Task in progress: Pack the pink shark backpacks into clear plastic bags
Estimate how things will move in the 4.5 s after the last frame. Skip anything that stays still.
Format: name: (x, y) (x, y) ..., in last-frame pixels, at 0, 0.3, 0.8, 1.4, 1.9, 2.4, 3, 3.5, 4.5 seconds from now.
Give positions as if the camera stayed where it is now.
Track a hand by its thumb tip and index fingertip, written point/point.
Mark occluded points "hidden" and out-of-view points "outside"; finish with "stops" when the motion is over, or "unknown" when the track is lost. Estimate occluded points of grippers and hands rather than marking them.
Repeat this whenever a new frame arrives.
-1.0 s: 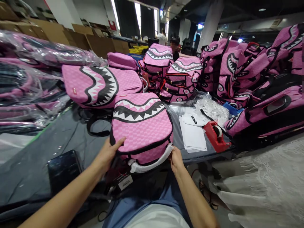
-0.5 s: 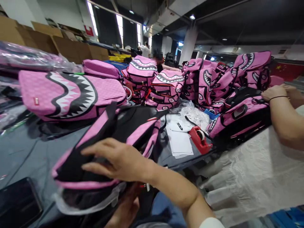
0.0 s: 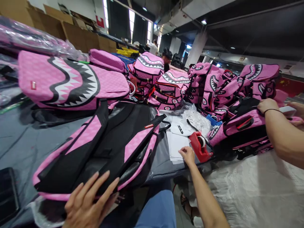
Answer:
pink shark backpack: (107, 144) (107, 141) (107, 143) (107, 143) (107, 143) (107, 143) (106, 144) (99, 144) (104, 142)
white tissue paper sheet: (178, 146) (178, 146) (175, 172) (141, 193) (134, 199) (113, 207) (108, 212) (99, 211) (95, 197)
right hand: (179, 151)/(181, 151) (180, 148)/(181, 150) (174, 165)/(174, 162) (154, 174)/(158, 180) (147, 175)/(143, 180) (121, 174)/(124, 175) (121, 180)/(120, 175) (120, 174)/(124, 176) (121, 177)/(120, 180)

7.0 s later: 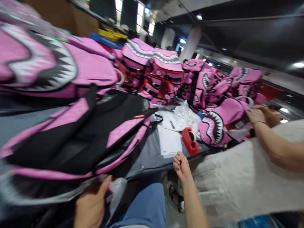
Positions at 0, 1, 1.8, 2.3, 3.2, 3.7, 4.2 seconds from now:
pink shark backpack: (83, 139) (95, 133) (97, 133) (117, 147) (114, 134) (112, 130) (115, 127)
white tissue paper sheet: (116, 192) (113, 188) (109, 195) (142, 191) hidden hidden hidden
left hand: (113, 173)/(110, 181) (105, 174)/(110, 172) (87, 198)/(89, 191) (136, 201)/(129, 199) (78, 91)/(73, 99) (54, 84)/(52, 95) (106, 88)/(101, 93)
right hand: (177, 149)/(179, 156) (118, 169)/(113, 170) (102, 181)/(103, 175) (149, 194)/(143, 181) (83, 108)/(80, 106) (79, 102)/(72, 93) unknown

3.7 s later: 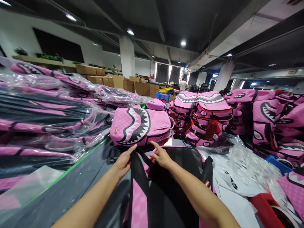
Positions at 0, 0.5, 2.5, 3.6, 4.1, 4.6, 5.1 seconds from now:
pink shark backpack: (169, 190) (174, 192) (169, 188) (172, 213) (173, 205) (174, 206) (167, 210)
left hand: (140, 145)/(138, 154) (169, 147)/(164, 149) (159, 151)/(157, 152) (170, 164)/(167, 159) (175, 168)/(171, 156) (181, 176)/(176, 164) outside

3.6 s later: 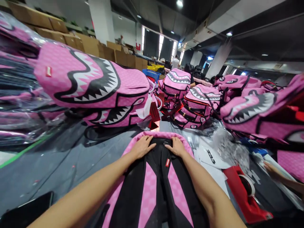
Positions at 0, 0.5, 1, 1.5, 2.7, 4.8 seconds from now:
left hand: (157, 143)/(154, 138) (162, 147)/(158, 136) (167, 154)/(163, 143) (167, 215)/(161, 210) (164, 192)/(168, 175) unknown
right hand: (166, 145)/(170, 138) (169, 137)/(170, 128) (171, 141)/(173, 134) (158, 175)/(158, 162) (141, 181)/(140, 178) (209, 121)/(211, 129)

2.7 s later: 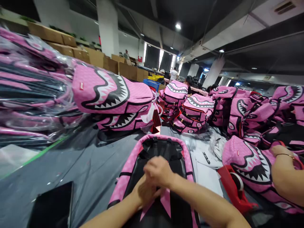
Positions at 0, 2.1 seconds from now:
right hand: (144, 176)/(144, 174) (201, 126)/(203, 132)

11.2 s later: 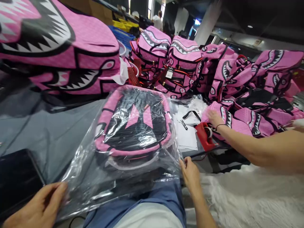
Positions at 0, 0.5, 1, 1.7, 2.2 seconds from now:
clear plastic bag: (127, 149) (130, 146) (133, 139) (136, 136) (139, 135)
right hand: (179, 159)/(182, 164) (189, 160)/(188, 156) (191, 157)/(190, 161) (188, 148)/(187, 149) (190, 149)/(189, 151)

